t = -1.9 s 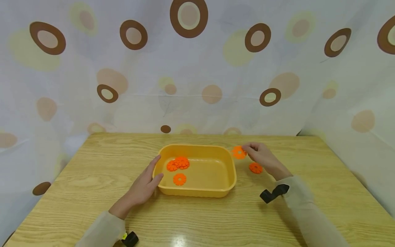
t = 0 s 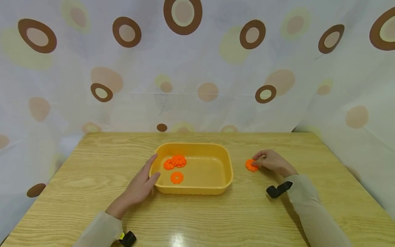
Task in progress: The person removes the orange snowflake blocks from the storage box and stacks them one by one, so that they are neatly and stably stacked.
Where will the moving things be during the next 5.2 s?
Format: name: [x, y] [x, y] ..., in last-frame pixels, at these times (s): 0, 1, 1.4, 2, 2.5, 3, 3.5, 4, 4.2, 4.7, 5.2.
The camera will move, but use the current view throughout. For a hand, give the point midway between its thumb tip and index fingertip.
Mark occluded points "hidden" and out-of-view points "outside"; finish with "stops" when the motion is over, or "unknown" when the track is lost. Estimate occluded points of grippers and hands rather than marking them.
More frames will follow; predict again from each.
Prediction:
right hand: [253, 161] [253, 161] [253, 155] [243, 147] [225, 144] [211, 144] [200, 151] [193, 154] [190, 155] [186, 163] [182, 169]

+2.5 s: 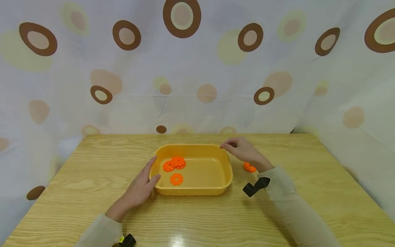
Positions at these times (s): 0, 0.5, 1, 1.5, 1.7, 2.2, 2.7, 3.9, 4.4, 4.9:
right hand: [224, 146] [211, 145] [199, 153] [192, 155] [190, 156] [185, 164] [181, 170] [182, 176] [184, 178] [188, 179]

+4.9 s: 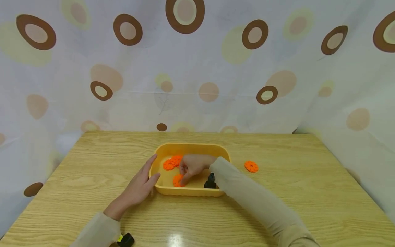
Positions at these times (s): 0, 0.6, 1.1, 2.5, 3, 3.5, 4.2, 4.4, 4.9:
orange snowflake block: [179, 180] [178, 173] [183, 155] [225, 155] [240, 153] [252, 162] [251, 165] stops
right hand: [188, 178] [186, 168] [192, 154] [232, 153] [247, 152] [258, 158] [260, 160] [261, 159] [256, 158]

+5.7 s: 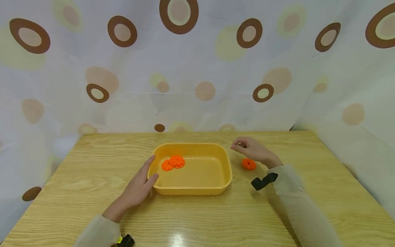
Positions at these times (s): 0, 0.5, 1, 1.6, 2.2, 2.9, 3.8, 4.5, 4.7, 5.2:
right hand: [235, 147] [221, 147] [211, 147] [200, 150] [186, 157] [183, 159] [185, 163] [186, 164] [185, 162] [187, 157]

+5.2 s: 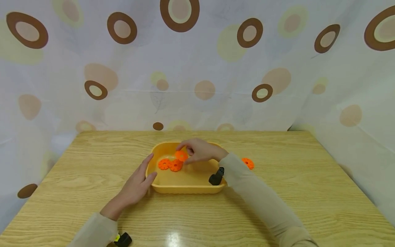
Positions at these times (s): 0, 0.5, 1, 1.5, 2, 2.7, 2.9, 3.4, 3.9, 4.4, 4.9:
orange snowflake block: [181, 156] [196, 149] [212, 151] [232, 151] [248, 155] [248, 161] stops
right hand: [185, 156] [199, 151] [214, 151] [234, 151] [247, 155] [249, 162] [250, 162] [249, 160] [244, 152] [233, 147] [221, 144]

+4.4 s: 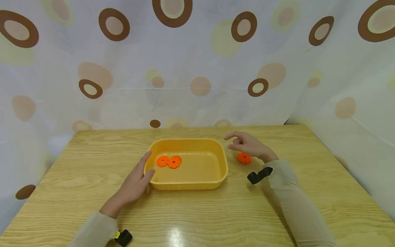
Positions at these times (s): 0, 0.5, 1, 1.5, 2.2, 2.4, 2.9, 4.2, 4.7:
right hand: [229, 143] [217, 140] [205, 140] [199, 140] [186, 149] [185, 152] [179, 159] stops

